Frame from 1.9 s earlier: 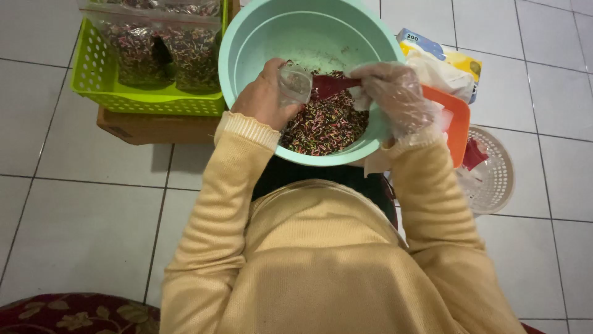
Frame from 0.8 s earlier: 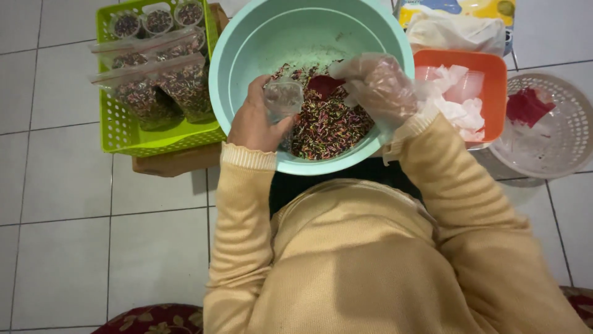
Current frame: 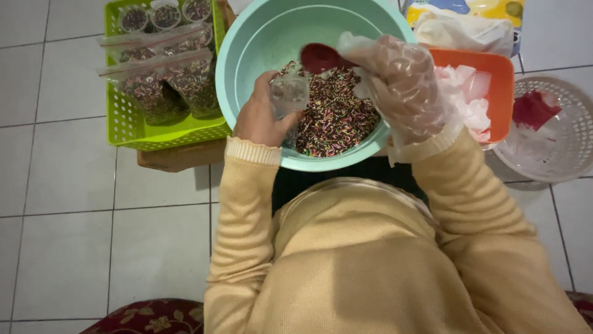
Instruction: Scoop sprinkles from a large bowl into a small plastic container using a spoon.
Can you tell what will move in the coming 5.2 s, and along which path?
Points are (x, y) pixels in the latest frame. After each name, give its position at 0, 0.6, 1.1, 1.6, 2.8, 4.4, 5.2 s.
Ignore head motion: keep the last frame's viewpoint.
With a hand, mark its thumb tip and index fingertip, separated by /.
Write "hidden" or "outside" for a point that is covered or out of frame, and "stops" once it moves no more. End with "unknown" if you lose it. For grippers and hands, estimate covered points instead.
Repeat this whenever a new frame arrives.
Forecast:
dark red plastic spoon: (327, 59) (341, 102) (345, 101) (328, 61) (316, 60) (331, 81) (323, 72)
left hand: (301, 115)/(274, 74) (296, 112)/(275, 68) (295, 113)/(291, 96) (275, 110)/(283, 106) (276, 115)/(284, 105) (283, 113)/(288, 105) (286, 114)/(288, 106)
right hand: (363, 66)/(348, 58) (354, 116)/(340, 108) (367, 116)/(350, 81) (356, 48)/(340, 52) (373, 66)/(335, 52) (363, 72)/(342, 75) (367, 65)/(353, 59)

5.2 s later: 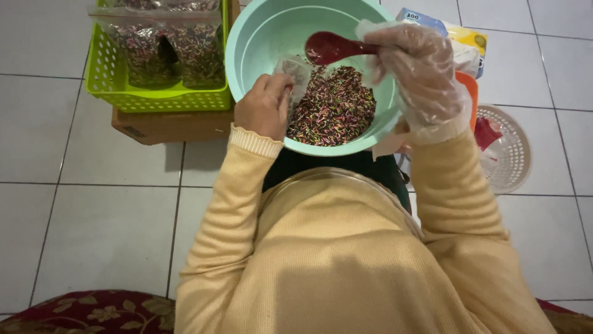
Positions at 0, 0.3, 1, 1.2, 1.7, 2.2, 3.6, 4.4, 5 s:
dark red plastic spoon: (337, 48) (338, 47) (349, 71) (345, 72) (342, 46) (343, 78) (344, 83) (329, 47) (334, 79)
right hand: (378, 48)/(368, 39) (381, 62)/(365, 43) (373, 69)/(359, 62) (376, 64)/(363, 60) (378, 53)/(364, 45) (364, 73)/(353, 71) (367, 77)/(350, 76) (367, 54)/(359, 39) (365, 63)/(349, 52)

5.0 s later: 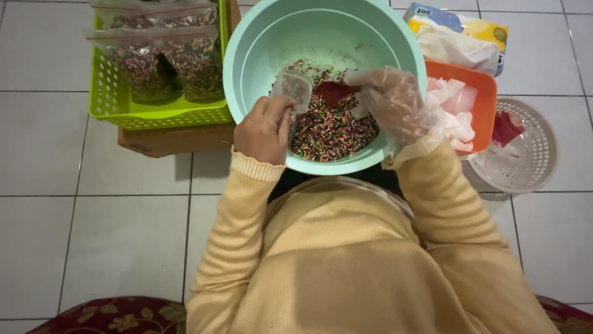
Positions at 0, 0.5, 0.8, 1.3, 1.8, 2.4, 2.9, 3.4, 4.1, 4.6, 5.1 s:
dark red plastic spoon: (336, 92) (338, 66) (343, 71) (343, 96) (346, 68) (335, 59) (333, 71) (325, 67) (327, 41) (334, 72) (342, 44)
right hand: (369, 73)/(351, 64) (379, 74)/(362, 63) (374, 76)/(358, 63) (371, 84)/(353, 85) (393, 75)/(376, 59) (374, 57)/(353, 51) (358, 62)/(341, 63) (353, 57)/(335, 61) (379, 42)/(363, 28) (367, 60)/(350, 64) (391, 37)/(375, 27)

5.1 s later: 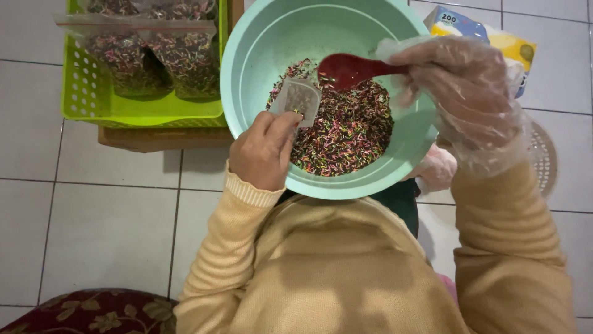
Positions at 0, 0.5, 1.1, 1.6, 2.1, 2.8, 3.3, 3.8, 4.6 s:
dark red plastic spoon: (353, 70) (349, 75) (341, 108) (351, 115) (346, 116) (344, 115) (342, 115) (342, 115) (349, 106)
right hand: (410, 70)/(394, 57) (390, 79)/(379, 69) (380, 101)/(366, 112) (385, 99)/(369, 102) (382, 101)/(368, 94) (380, 105)/(362, 96) (368, 108)/(363, 99) (369, 110)/(362, 101) (390, 104)/(379, 89)

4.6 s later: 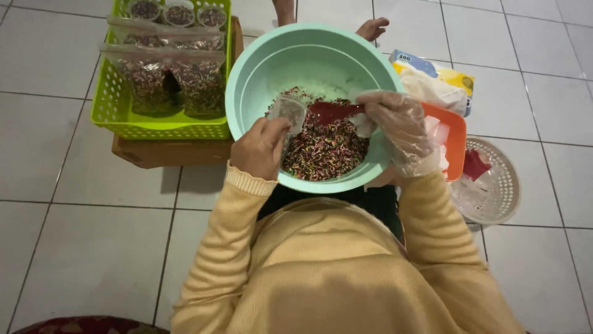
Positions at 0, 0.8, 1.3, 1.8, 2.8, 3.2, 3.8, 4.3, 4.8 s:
dark red plastic spoon: (334, 112) (334, 103) (331, 119) (333, 120) (340, 95) (325, 98) (342, 95) (340, 123) (344, 119)
right hand: (366, 109)/(356, 99) (368, 106)/(346, 94) (360, 114)/(351, 106) (359, 114)/(350, 106) (370, 104)/(356, 92) (351, 99)/(338, 102) (361, 91)/(353, 79) (375, 79)/(371, 67) (356, 120)/(345, 110)

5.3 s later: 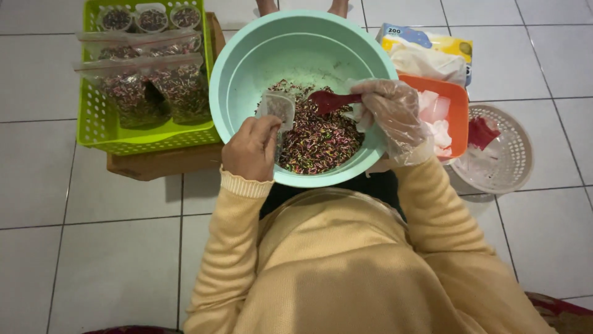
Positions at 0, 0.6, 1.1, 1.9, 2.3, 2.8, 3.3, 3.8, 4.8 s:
dark red plastic spoon: (332, 100) (312, 85) (327, 100) (328, 82) (322, 79) (330, 108) (329, 107) (330, 112) (322, 98)
right hand: (363, 97)/(350, 85) (358, 88)/(342, 79) (352, 99)/(335, 91) (370, 82)/(359, 75) (355, 87)/(347, 78) (352, 103)/(335, 109) (343, 106)/(335, 102) (343, 111)/(340, 105) (344, 97)/(334, 95)

